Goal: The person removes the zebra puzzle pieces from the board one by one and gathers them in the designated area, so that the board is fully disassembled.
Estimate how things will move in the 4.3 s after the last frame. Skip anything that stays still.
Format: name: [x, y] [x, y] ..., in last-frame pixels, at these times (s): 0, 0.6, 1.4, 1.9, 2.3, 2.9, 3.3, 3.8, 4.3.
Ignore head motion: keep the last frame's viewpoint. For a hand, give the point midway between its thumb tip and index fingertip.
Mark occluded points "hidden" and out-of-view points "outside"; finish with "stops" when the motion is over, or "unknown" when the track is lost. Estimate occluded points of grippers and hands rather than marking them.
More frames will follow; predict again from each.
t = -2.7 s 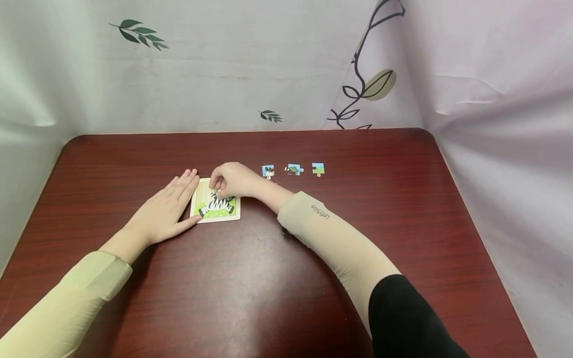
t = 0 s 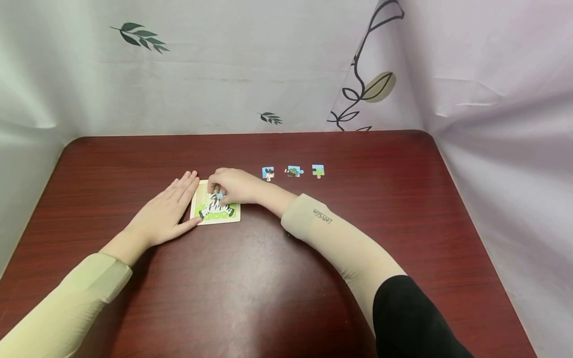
zebra puzzle piece with striped body: [217, 200] [217, 199] [216, 197] [249, 186] [280, 183] [296, 189] stops
right hand: [208, 200] [208, 197] [206, 190] [239, 177] [273, 175] [290, 181] stops

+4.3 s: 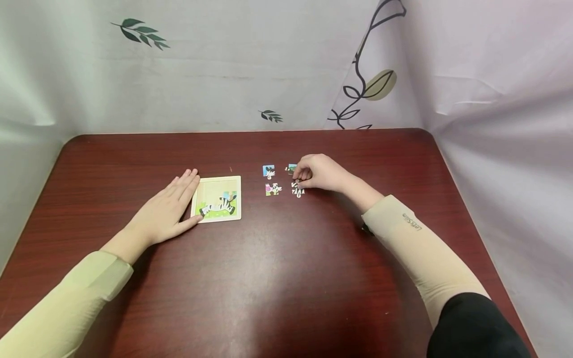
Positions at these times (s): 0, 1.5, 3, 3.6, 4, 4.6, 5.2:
right hand: [293, 183] [224, 192] [220, 199] [219, 198] [221, 201] [221, 201] [224, 195]

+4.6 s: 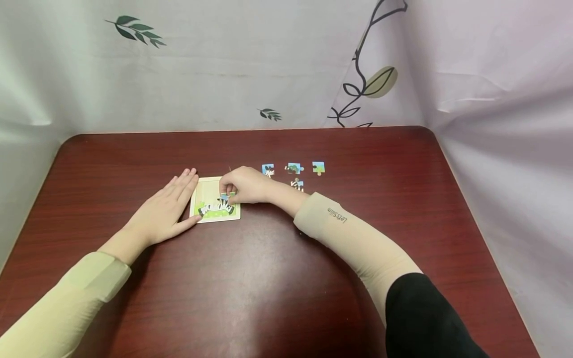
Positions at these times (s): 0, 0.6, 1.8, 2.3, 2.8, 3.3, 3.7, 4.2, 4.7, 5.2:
zebra puzzle piece with tail and sky: [227, 198] [229, 191] [316, 187] [322, 193] [323, 189] stops
right hand: [219, 200] [223, 195] [313, 192] [322, 198] [322, 191] [321, 188] [319, 188] [312, 181] [267, 187] [224, 203]

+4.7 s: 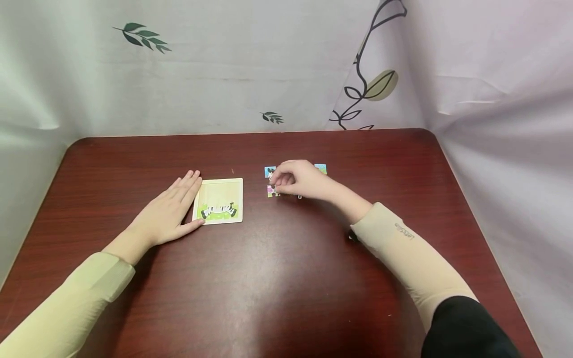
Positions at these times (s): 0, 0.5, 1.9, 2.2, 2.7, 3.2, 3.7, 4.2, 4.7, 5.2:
green corner puzzle piece with hoof: [207, 212] [207, 212] [205, 211] [205, 211] [204, 212] [204, 211] [204, 212] [204, 212] [220, 207] [256, 207]
right hand: [269, 189] [227, 204] [199, 210] [199, 211] [197, 212] [197, 211] [197, 211] [194, 210] [211, 202] [247, 203]

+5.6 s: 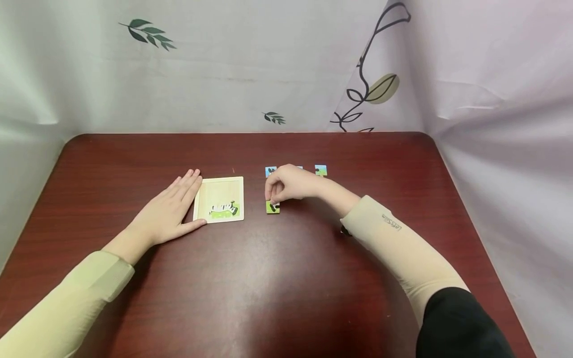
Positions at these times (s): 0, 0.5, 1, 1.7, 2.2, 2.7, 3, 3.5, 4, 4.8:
right hand: [265, 203] [272, 206] [273, 206] [271, 206] [261, 205] [236, 205] [224, 208] [214, 212] stops

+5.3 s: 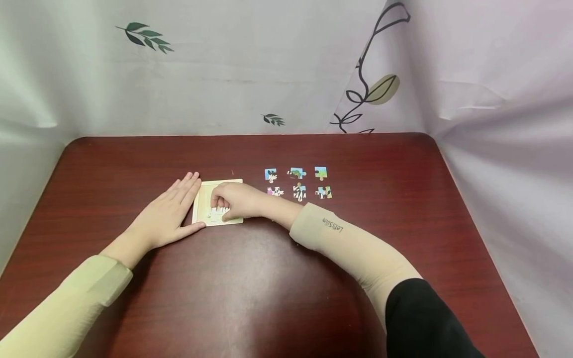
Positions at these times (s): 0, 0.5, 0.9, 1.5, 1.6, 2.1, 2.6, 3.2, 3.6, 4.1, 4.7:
puzzle piece with zebra belly and grass: [218, 213] [216, 214] [214, 216] [222, 210] [229, 208] [268, 201] [295, 208] [302, 213] stops
right hand: [212, 215] [212, 215] [210, 214] [214, 208] [221, 205] [263, 199] [291, 205] [299, 211] [298, 211] [298, 210] [294, 208]

